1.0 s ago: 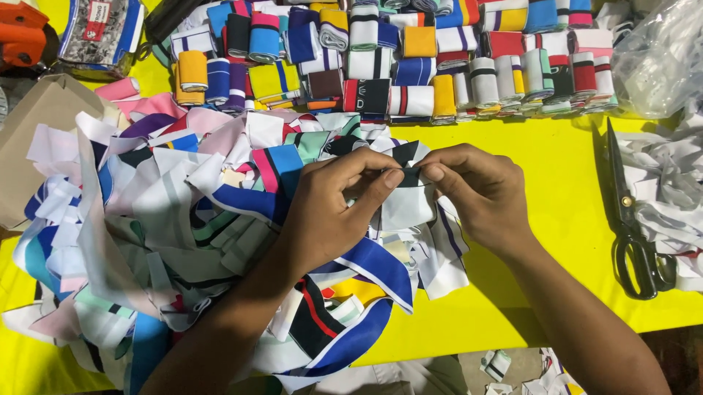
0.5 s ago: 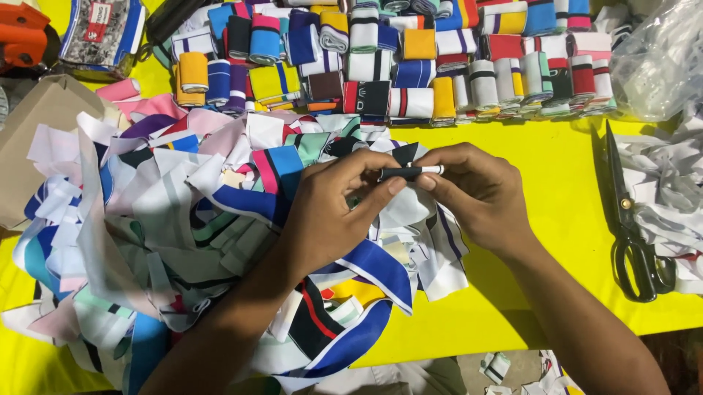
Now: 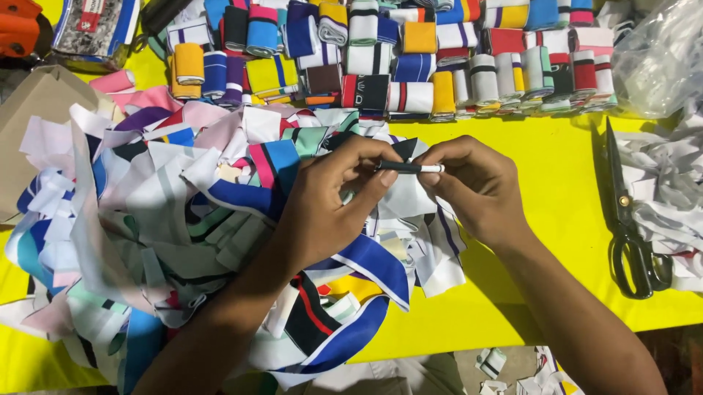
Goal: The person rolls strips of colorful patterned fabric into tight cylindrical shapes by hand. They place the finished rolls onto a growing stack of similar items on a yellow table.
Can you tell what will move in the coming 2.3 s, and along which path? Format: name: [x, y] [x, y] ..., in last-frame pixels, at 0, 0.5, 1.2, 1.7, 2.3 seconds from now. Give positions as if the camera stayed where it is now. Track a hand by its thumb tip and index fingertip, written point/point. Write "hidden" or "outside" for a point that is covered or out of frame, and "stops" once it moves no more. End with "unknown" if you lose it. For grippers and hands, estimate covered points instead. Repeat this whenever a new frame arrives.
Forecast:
left hand: [393, 176]/[396, 162] [372, 188]/[401, 167] [394, 176]/[396, 160] [373, 168]/[407, 166] [399, 181]/[404, 159]

